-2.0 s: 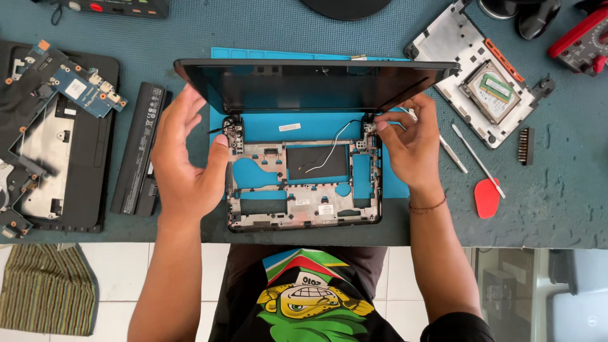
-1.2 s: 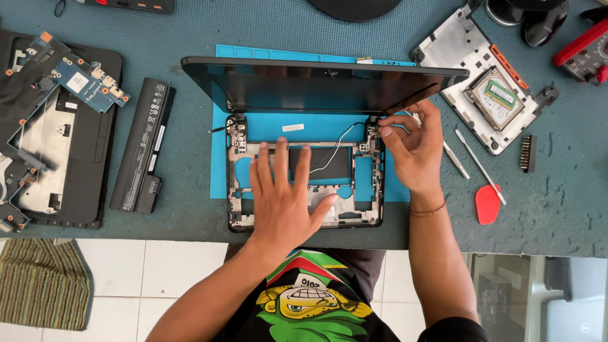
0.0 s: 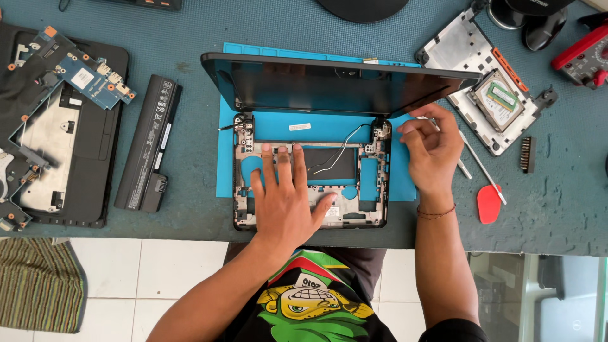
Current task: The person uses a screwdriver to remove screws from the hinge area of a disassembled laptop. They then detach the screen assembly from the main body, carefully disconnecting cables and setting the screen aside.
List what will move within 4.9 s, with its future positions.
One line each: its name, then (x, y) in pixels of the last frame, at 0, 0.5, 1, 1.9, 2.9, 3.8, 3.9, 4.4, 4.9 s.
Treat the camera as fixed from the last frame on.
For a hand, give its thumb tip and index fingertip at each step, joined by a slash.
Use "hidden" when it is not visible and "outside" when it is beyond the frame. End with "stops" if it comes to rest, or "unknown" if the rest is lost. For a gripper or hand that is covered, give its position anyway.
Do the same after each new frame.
black and red screwdriver: hidden hidden (415, 152) (365, 174) (375, 181) stops
left hand: (336, 194)/(299, 147) (334, 193)/(295, 146) (332, 192)/(298, 151) (331, 191)/(306, 154) (349, 175)/(349, 175) (348, 170)/(349, 165) stops
right hand: (410, 129)/(418, 109) (398, 130)/(409, 105) (417, 151)/(432, 138) (356, 176)/(355, 161) (361, 183)/(355, 170) (368, 184)/(364, 174) (368, 184)/(364, 174) (372, 181)/(365, 173) (374, 181)/(366, 160)

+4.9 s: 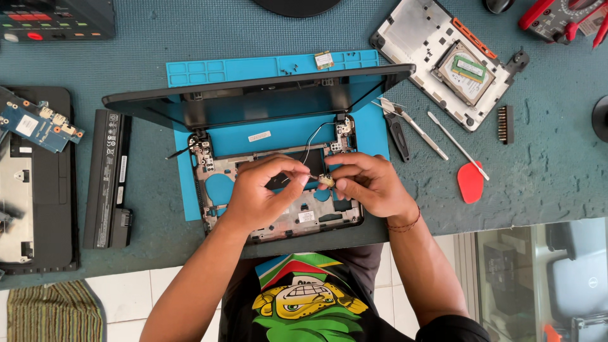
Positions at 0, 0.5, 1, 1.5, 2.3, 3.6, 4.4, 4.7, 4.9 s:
black and red screwdriver: (342, 182) (386, 159) (383, 127) (372, 123) (369, 125) (375, 124) (363, 126) stops
left hand: (306, 174)/(307, 170) (311, 176)/(307, 156) (331, 194)/(327, 154) stops
right hand: (339, 183)/(326, 162) (385, 169)/(387, 153) (378, 128)/(404, 112) (362, 123)/(375, 110) (354, 121)/(375, 120) (371, 126)/(380, 117) (357, 127)/(373, 125) (359, 139)/(362, 132) (356, 127)/(371, 125)

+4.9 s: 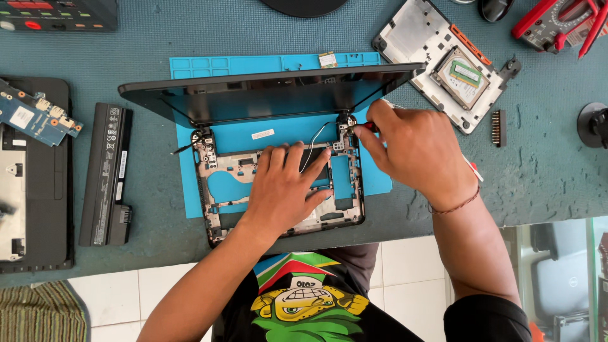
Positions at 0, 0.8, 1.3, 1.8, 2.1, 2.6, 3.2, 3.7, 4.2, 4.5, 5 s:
black and red screwdriver: (368, 127) (374, 127) (382, 128) (353, 154) (352, 155) (391, 127) (381, 124) (370, 131) (366, 130) (366, 128) (368, 133)
left hand: (328, 192)/(330, 151) (328, 191)/(328, 153) (329, 191)/(329, 151) (315, 167)/(307, 164) (316, 167)/(310, 164) (322, 171)/(314, 156) (320, 175)/(319, 155) stops
right hand: (362, 125)/(377, 124) (366, 129)/(378, 128) (382, 118)/(388, 121) (372, 129)/(364, 148) (365, 133)/(360, 148) (395, 119)/(408, 121) (378, 119)/(386, 119) (366, 130)/(370, 129) (360, 129)/(369, 129) (364, 134)/(373, 125) (362, 136)/(372, 131)

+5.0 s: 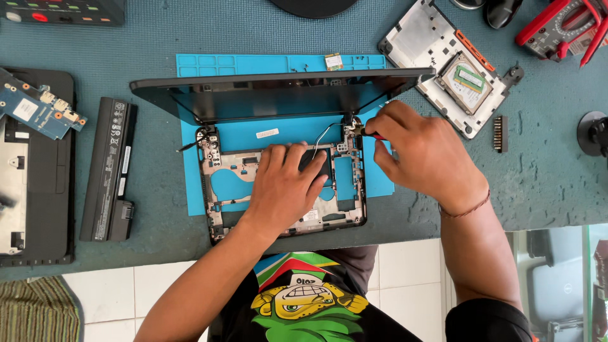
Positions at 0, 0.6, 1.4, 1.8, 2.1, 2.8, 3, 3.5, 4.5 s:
black and red screwdriver: (373, 134) (383, 133) (358, 154) (355, 159) (353, 162) (354, 163) (354, 163) (352, 163) (360, 163)
left hand: (324, 176)/(323, 156) (323, 175)/(323, 154) (317, 163)/(314, 157) (326, 172)/(327, 170) (327, 173)/(329, 170) (330, 175)/(329, 166) (330, 176)/(331, 171) (327, 170)/(328, 171) (323, 171)/(323, 174)
right hand: (367, 137)/(377, 132) (384, 129)/(385, 130) (369, 141)/(367, 147) (366, 146)/(364, 153) (362, 150)/(362, 156) (368, 154)/(368, 158) (365, 155)/(368, 156) (361, 161)/(365, 160) (378, 155)/(376, 156)

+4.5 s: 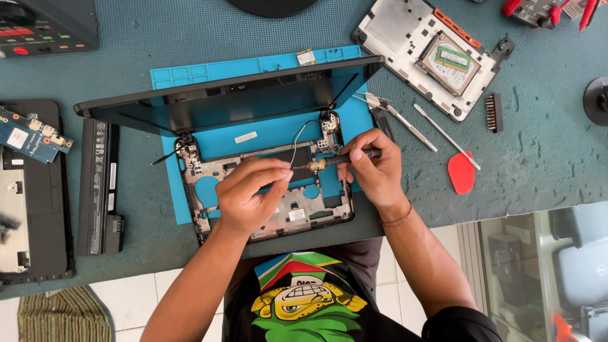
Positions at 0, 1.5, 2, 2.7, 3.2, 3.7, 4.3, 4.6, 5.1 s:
black and red screwdriver: (338, 160) (361, 123) (351, 122) (347, 119) (341, 122) (341, 120) (344, 123) stops
left hand: (291, 172)/(290, 175) (308, 180)/(302, 157) stops
right hand: (355, 150)/(355, 151) (363, 123)/(373, 114) (352, 124)/(359, 116) (347, 122)/(357, 115) (339, 122)/(347, 117) (340, 121)/(346, 116) (341, 125)/(350, 120) stops

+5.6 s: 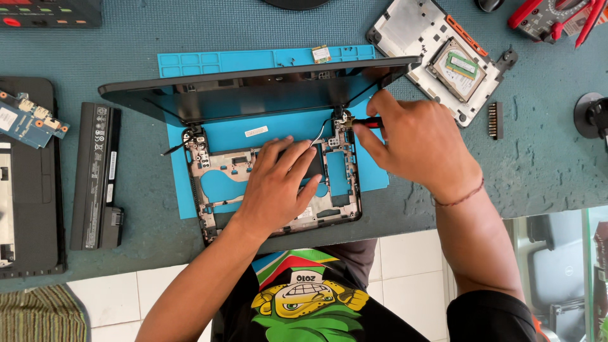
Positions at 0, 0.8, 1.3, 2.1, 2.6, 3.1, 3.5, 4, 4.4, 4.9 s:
black and red screwdriver: (369, 122) (364, 119) (364, 119) (370, 121) (365, 123) (364, 120) (365, 116) (360, 122) (368, 119) (389, 137)
right hand: (363, 126)/(379, 116) (371, 124)/(376, 114) (359, 119)/(381, 118) (367, 123)/(391, 119) (366, 135)/(371, 115) (367, 125)/(377, 117) (362, 117)/(381, 113) (353, 125)/(373, 119) (358, 120)/(376, 117) (390, 144)/(397, 144)

